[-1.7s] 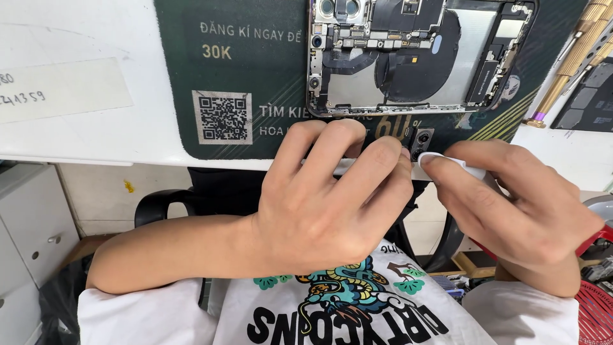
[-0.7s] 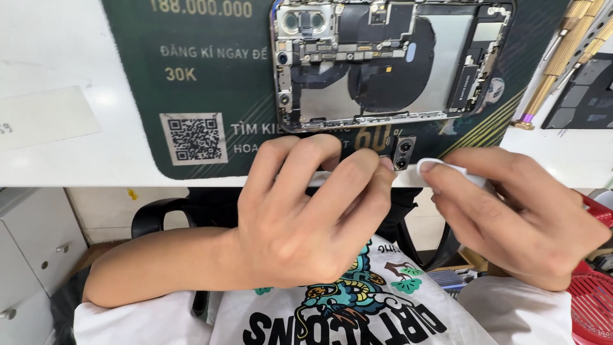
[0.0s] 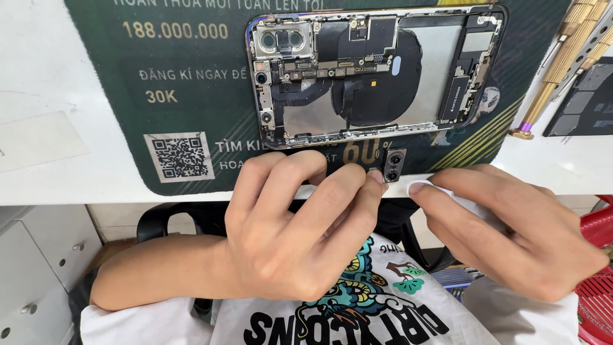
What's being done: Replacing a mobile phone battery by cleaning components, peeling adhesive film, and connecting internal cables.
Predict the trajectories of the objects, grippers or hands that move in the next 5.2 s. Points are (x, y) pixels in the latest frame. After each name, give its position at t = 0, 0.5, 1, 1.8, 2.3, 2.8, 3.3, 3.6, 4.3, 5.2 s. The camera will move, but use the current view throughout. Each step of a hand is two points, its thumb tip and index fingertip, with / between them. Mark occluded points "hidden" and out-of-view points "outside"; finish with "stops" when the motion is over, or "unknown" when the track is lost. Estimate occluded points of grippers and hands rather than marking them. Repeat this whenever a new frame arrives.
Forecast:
dual-lens camera module: (394, 165) (401, 184) (400, 217) (398, 284) (390, 285) (374, 254) (266, 104) (259, 79) (248, 57) (263, 50)
white cleaning cloth: (454, 196) (513, 165) (588, 124) stops
left hand: (372, 179)/(371, 184) (392, 201)/(389, 152) (356, 157)/(376, 174) (362, 304)/(408, 219) (360, 310)/(404, 242) (342, 269)/(397, 213) (175, 182)/(176, 152) (154, 103)/(148, 44) (152, 67)/(183, 61) (208, 66)/(220, 32)

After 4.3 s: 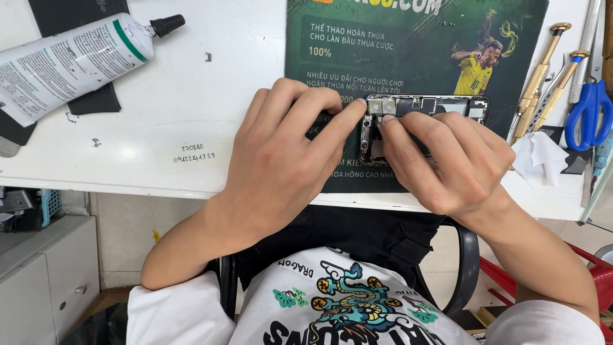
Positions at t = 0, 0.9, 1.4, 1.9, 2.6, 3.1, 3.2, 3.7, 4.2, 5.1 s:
left hand: (334, 109)/(356, 106) (356, 110)/(373, 96) (362, 116)/(369, 97) (376, 175)/(377, 60) (373, 174)/(375, 61) (373, 177)/(374, 60) (373, 177)/(374, 60) (372, 177)/(374, 60) (371, 170)/(374, 65) (372, 169)/(374, 67)
right hand: (384, 132)/(388, 120) (394, 118)/(394, 116) (400, 118)/(388, 107) (389, 111)/(372, 105) (390, 125)/(382, 114) (404, 120)/(389, 104) (402, 120)/(388, 106) (411, 137)/(399, 119) (390, 131)/(404, 126) (386, 127)/(394, 128)

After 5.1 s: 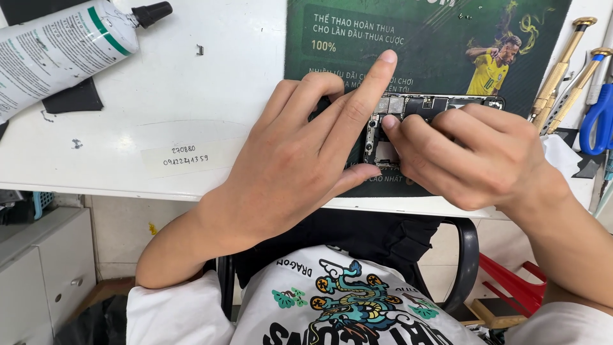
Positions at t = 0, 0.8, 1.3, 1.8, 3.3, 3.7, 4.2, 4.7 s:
open smartphone chassis: (433, 130) (436, 134) (435, 133) (438, 134) (484, 260) (490, 236) (488, 252) (478, 243)
left hand: (378, 172)/(388, 64) (380, 176)/(391, 63) (380, 176)/(390, 63) (380, 175)/(392, 64) (454, 333)/(500, 237) (509, 335)/(522, 203) outside/(485, 192) (529, 340)/(525, 215)
right hand: (395, 129)/(404, 130) (430, 128)/(408, 116) (431, 127)/(404, 120) (408, 131)/(400, 119) (461, 277)/(578, 222) (461, 286)/(563, 212) (460, 284)/(487, 204) (439, 270)/(468, 202)

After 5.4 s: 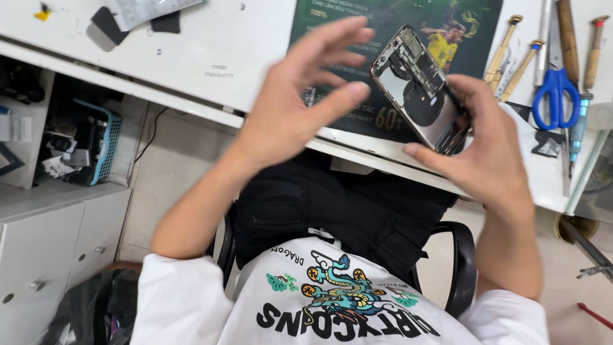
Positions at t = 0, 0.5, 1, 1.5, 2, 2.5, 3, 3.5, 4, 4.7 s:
open smartphone chassis: (421, 91) (396, 80) (391, 77) (383, 76) (387, 65) stops
white cleaning cloth: (520, 129) (520, 129) (520, 129) (520, 129) (520, 129) (515, 106) (507, 96) (501, 111) stops
black L-shaped battery with Apple logo: (538, 134) (538, 134) (538, 134) (538, 134) (538, 134) (546, 150) (526, 159) (546, 174) (469, 166) (455, 179)
right hand: (406, 146)/(447, 83) (401, 129)/(418, 53) (391, 121)/(426, 34) (466, 113)/(486, 91) (544, 162)/(567, 127) (543, 171)/(572, 130) (553, 183)/(569, 163) (560, 225)/(581, 162) (485, 185)/(507, 152) (488, 185)/(490, 165)

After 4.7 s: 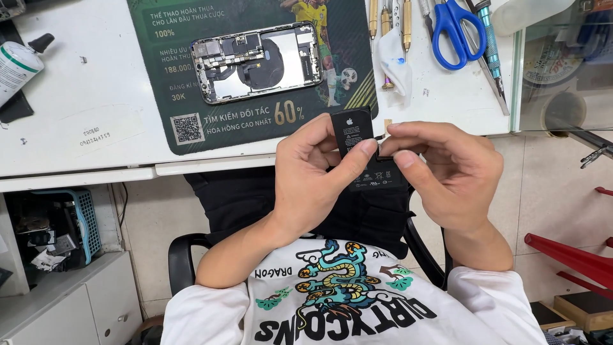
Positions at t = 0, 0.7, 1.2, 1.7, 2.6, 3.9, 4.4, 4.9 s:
black L-shaped battery with Apple logo: (364, 155) (362, 161) (356, 162) (342, 168) (320, 163) (424, 53) stops
black L-shaped battery with QR sticker: (11, 104) (11, 104) (11, 104) (11, 104) (11, 104) (11, 104) (11, 104) (11, 82)
white glue tube with black cap: (15, 69) (15, 69) (15, 69) (15, 69) (15, 69) (9, 83) hidden hidden
left hand: (370, 144)/(368, 140) (370, 151)/(362, 156) (368, 157)/(356, 154) (349, 167)/(332, 168) (320, 164)/(306, 167) (14, 87)/outside outside unknown
right hand: (400, 149)/(396, 127) (390, 163)/(385, 160) (374, 170)/(372, 169) (362, 171)/(365, 180) (340, 169)/(344, 166) (450, 58)/(461, 43) (457, 58)/(463, 43) (454, 54)/(458, 41)

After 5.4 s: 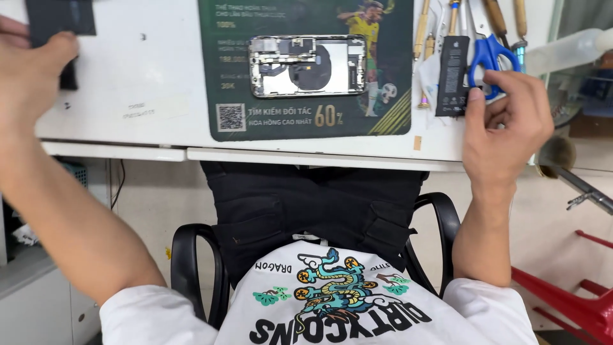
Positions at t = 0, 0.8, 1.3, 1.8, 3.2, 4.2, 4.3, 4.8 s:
black L-shaped battery with QR sticker: (59, 29) (267, 158) (338, 173) (372, 166) (372, 186) (388, 207) (389, 203) (420, 136)
left hand: (70, 34)/(31, 39) (255, 161)/(264, 164) (319, 188)/(346, 192) (333, 188)/(326, 131) (349, 194)/(323, 170) (347, 210)/(349, 183) (347, 204)/(345, 177) (322, 115)/(326, 19)
right hand: (480, 85)/(485, 74) (499, 103)/(501, 89) (371, 165)/(362, 149) (398, 152)/(404, 120) (407, 185)/(425, 154) (418, 211)/(450, 187) (415, 205)/(445, 182) (447, 114)/(455, 95)

